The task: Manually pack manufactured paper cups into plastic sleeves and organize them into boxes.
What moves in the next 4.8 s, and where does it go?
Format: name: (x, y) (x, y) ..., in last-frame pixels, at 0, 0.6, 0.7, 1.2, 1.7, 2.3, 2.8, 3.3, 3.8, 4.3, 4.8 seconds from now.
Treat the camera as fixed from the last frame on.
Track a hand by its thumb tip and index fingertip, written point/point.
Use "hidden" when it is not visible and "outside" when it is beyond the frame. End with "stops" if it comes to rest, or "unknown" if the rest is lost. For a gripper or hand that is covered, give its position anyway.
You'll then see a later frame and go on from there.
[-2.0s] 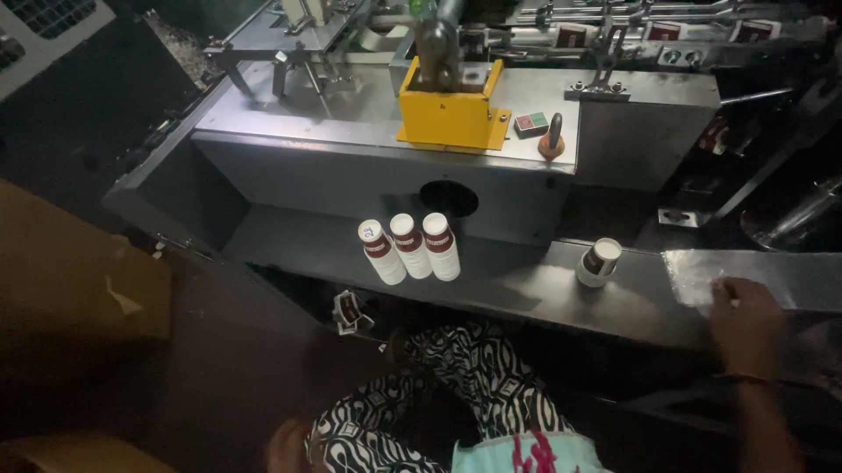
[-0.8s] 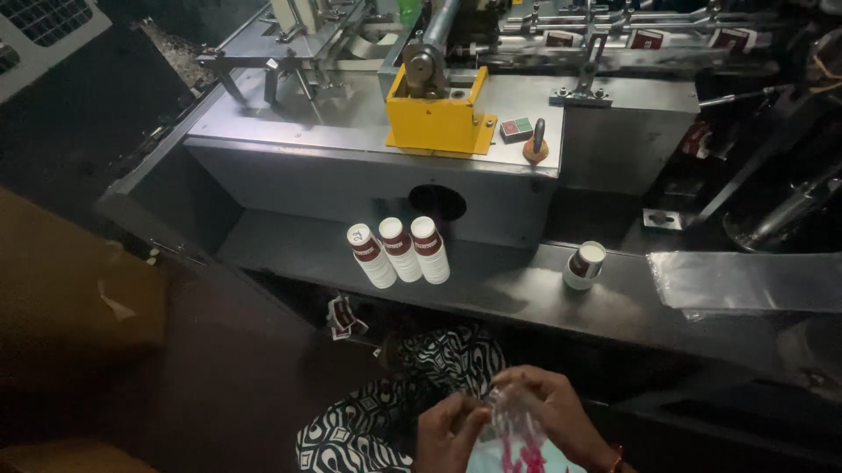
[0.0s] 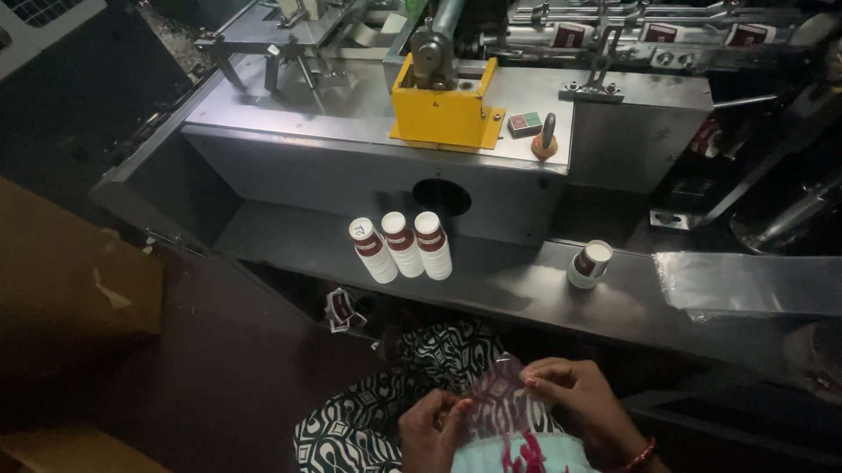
clear plastic sleeve: (497, 401) (492, 409) (493, 410) (496, 414) (466, 343) (438, 278) (462, 386) (498, 405) (423, 405) hidden hidden
stack of white and maroon paper cups: (433, 246) (433, 246) (433, 246) (433, 246) (433, 246) (420, 240) (465, 390) (498, 406) (419, 405) hidden hidden
clear plastic sleeve: hidden hidden hidden hidden hidden hidden hidden hidden hidden (770, 266) (728, 320)
left hand: (467, 398)/(457, 411) (506, 415)/(487, 409) (490, 414)/(489, 414) (485, 398)/(483, 388) (453, 418)/(463, 404) (399, 240)/(399, 240) (434, 344)/(433, 344) (473, 384)/(477, 372) (392, 410)/(395, 399) unknown
right hand: (532, 382)/(526, 381) (510, 399)/(506, 396) (510, 399)/(505, 399) (509, 395)/(491, 373) unknown

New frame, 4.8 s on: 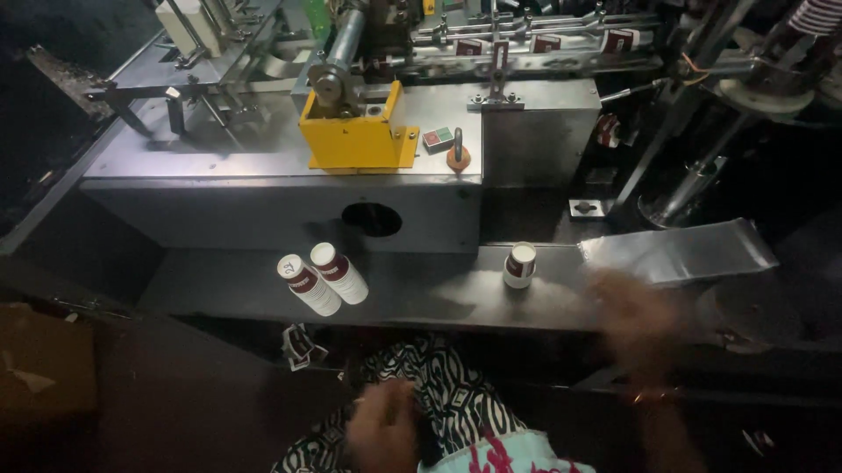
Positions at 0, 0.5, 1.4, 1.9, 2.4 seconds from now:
clear plastic sleeve: (645, 309) (456, 410) (447, 472) (360, 346) (395, 412)
stack of white and maroon paper cups: (339, 273) (339, 273) (339, 273) (339, 273) (399, 389)
left hand: (408, 389)/(402, 384) (450, 445)/(450, 437) (396, 471)/(399, 460) (327, 312)/(327, 309) (361, 363)/(378, 360)
right hand: (556, 332)/(556, 323) (467, 410)/(452, 375) (461, 444)/(463, 448) (319, 274)/(327, 270) (402, 329)/(406, 325)

